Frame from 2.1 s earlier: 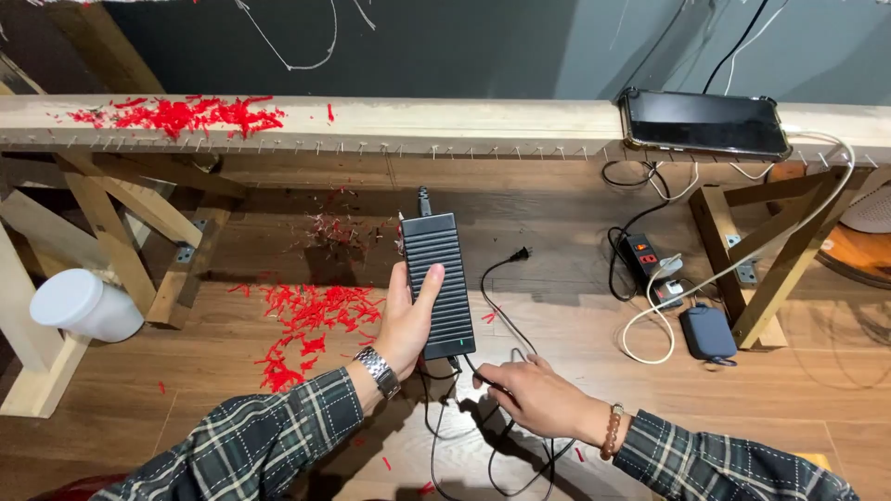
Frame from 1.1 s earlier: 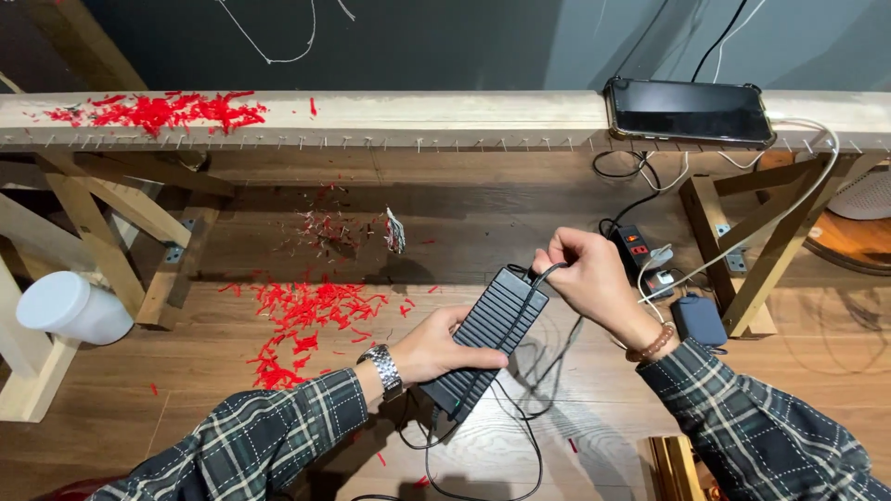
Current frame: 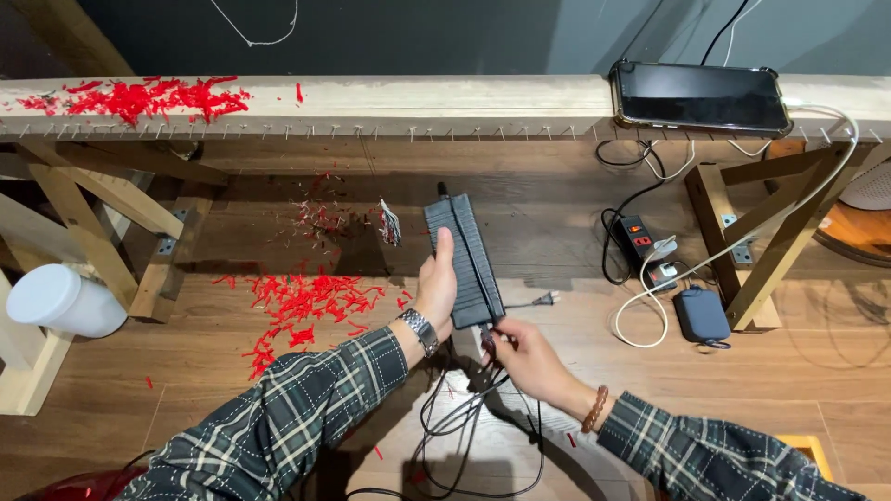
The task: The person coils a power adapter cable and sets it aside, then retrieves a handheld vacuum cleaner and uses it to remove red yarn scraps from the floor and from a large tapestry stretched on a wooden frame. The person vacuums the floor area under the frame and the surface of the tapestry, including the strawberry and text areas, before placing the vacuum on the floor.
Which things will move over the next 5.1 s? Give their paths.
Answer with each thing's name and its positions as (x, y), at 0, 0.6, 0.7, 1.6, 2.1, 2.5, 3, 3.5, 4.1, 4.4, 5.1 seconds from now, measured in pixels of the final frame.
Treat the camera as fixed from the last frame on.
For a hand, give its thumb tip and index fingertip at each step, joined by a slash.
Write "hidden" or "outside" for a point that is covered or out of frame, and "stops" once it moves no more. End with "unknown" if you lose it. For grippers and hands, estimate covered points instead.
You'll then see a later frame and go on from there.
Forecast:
black power adapter with cable: (465, 262) (442, 262) (445, 267) (489, 316) (484, 275) (460, 271) (451, 282) (507, 332) (494, 301) (484, 294) (479, 282)
left hand: (450, 223)/(445, 254) (440, 239)/(432, 260) (451, 250)/(434, 260) (499, 292)/(495, 310) (477, 240)/(493, 258) (443, 241)/(433, 254) (455, 258)/(436, 248) (509, 295)/(522, 285) (484, 257)/(511, 296) (475, 256)/(502, 286) (468, 246)/(507, 279)
right hand: (486, 338)/(472, 334) (507, 378)/(504, 418) (532, 327)/(532, 361) (618, 214)/(601, 228) (495, 309)/(485, 322) (486, 348)/(478, 343) (510, 339)/(506, 346) (562, 252)/(561, 244) (524, 270)/(526, 259) (507, 284)/(510, 270) (492, 306)/(504, 277)

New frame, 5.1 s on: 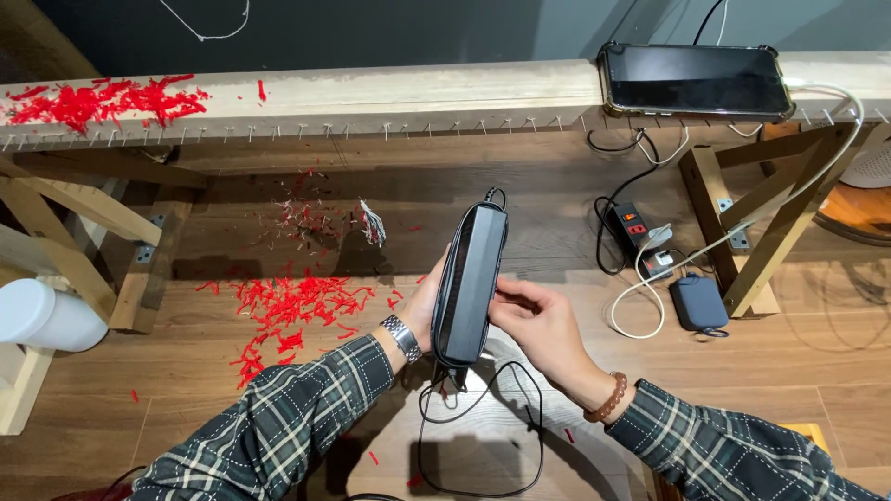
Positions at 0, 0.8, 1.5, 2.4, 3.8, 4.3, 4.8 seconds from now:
black power adapter with cable: (469, 284) (481, 276) (479, 299) (477, 333) (467, 299) (463, 281) (481, 337)
left hand: (456, 246)/(498, 279) (467, 233)/(483, 256) (477, 253)/(486, 277) (486, 284)/(510, 328) (468, 264)/(447, 265) (434, 242)/(424, 279) (493, 286)/(496, 287)
right hand: (483, 309)/(495, 277) (511, 296)/(509, 288) (502, 339)/(507, 337) (517, 314)/(516, 287) (529, 294)/(520, 316) (474, 398)/(490, 436) (505, 339)/(514, 342)

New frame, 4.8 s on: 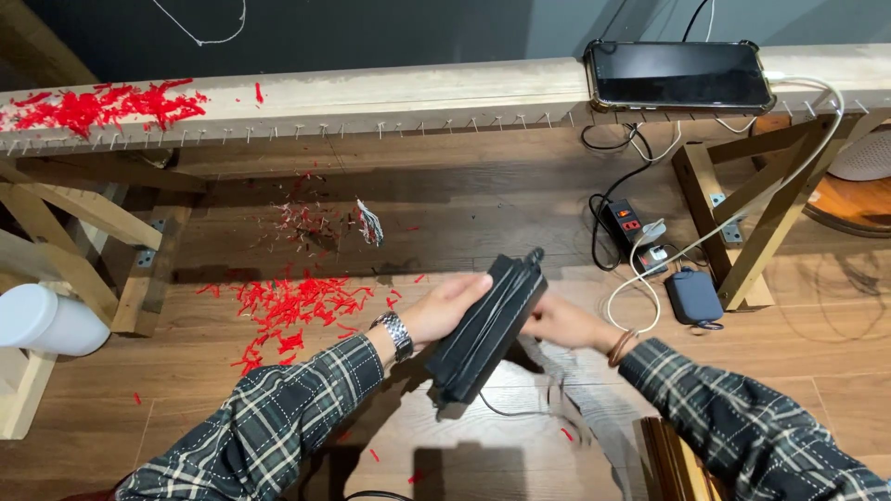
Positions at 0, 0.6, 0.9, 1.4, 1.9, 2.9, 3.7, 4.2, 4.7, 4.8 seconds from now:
black power adapter with cable: (486, 328) (478, 331) (479, 296) (467, 265) (479, 309) (452, 308) (466, 275) (471, 264) (476, 273) (478, 275)
left hand: (497, 277)/(500, 280) (491, 304)/(485, 299) (492, 277)/(472, 271) (442, 224)/(433, 264) (483, 256)/(486, 271) (459, 273)/(448, 276) (427, 243)/(454, 256) (443, 211)/(479, 240) (453, 218)/(506, 244) (462, 222)/(509, 243)
right hand: (510, 330)/(519, 333) (544, 276)/(549, 272) (523, 276)/(532, 292) (477, 377)/(489, 410) (480, 335)/(481, 338) (549, 224)/(547, 218) (487, 357)/(493, 367) (490, 365)/(488, 357) (501, 321)/(495, 316) (497, 317)/(492, 307)

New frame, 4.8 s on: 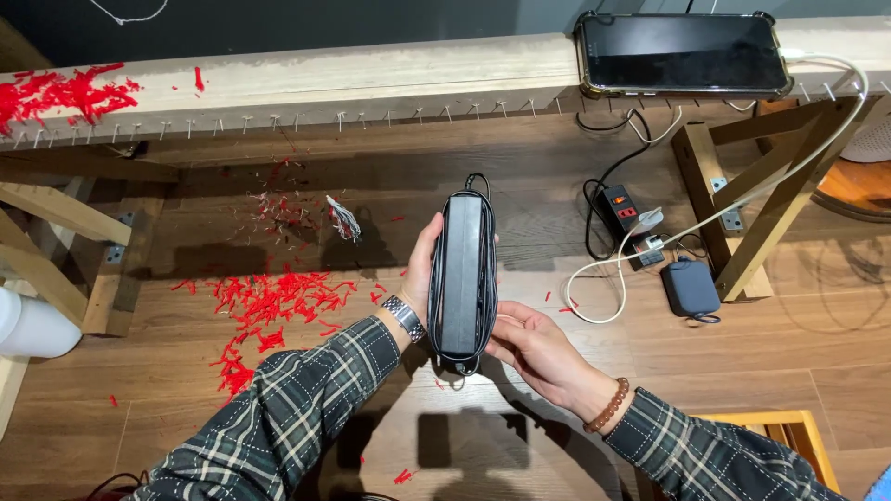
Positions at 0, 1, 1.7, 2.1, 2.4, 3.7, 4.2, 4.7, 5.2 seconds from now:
black power adapter with cable: (462, 276) (457, 269) (461, 273) (468, 276) (491, 274) (826, 281) (765, 251) (786, 261) (786, 261)
wooden tray of multicolored yarn balls: (763, 445) (763, 445) (763, 445) (763, 445) (763, 445) (763, 445) (763, 445) (763, 445) outside
left hand: (443, 220)/(495, 241) (428, 211)/(489, 233) (437, 210)/(502, 234) (446, 204)/(511, 229) (470, 212)/(506, 237) (711, 311)/(699, 326) (663, 323)/(654, 337) (663, 404)/(647, 394) (674, 441)/(668, 417)
right hand: (483, 320)/(478, 309) (489, 309)/(479, 294) (496, 306)/(489, 309) (512, 289)/(492, 291) (545, 264)/(537, 267) (816, 276)/(820, 276) (756, 248)/(775, 257) (844, 325)/(847, 329) outside

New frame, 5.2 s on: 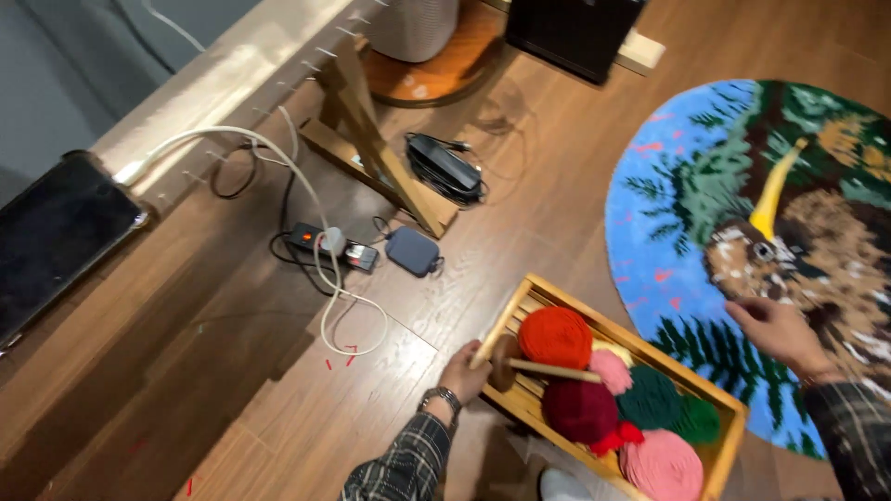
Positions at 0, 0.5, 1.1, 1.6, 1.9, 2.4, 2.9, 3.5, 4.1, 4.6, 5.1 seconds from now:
wooden tray of multicolored yarn balls: (610, 397) (590, 404) (397, 394) outside hidden hidden hidden hidden hidden hidden hidden
left hand: (490, 363)/(480, 343) (467, 380)/(458, 353) outside/(275, 487) outside unknown
right hand: (726, 307)/(730, 309) (697, 450)/(697, 425) (550, 297)/(531, 274) outside outside unknown

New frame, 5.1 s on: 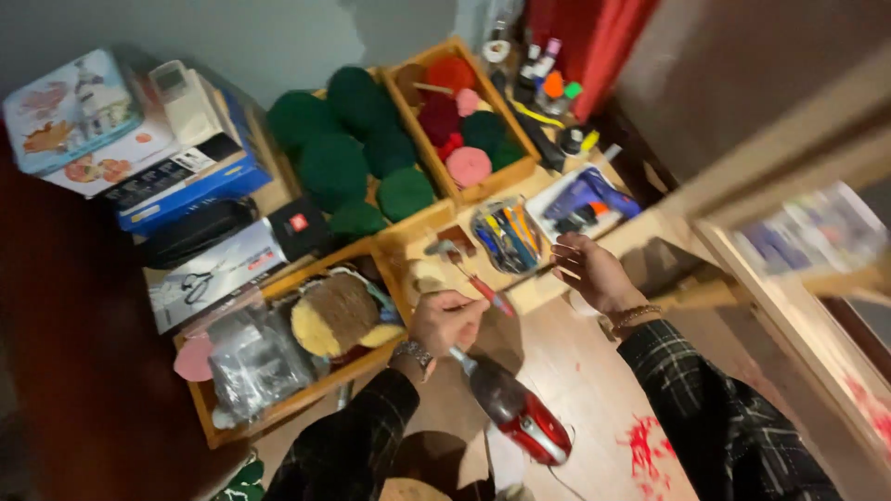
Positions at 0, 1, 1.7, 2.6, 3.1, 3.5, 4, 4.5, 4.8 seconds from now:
red handheld vacuum with gray hose: (519, 413) (501, 395) outside outside outside outside outside outside outside
left hand: (486, 302)/(480, 313) (526, 407)/(514, 415) outside unknown
right hand: (564, 236)/(556, 238) (741, 499)/(732, 493) outside outside outside outside outside outside outside

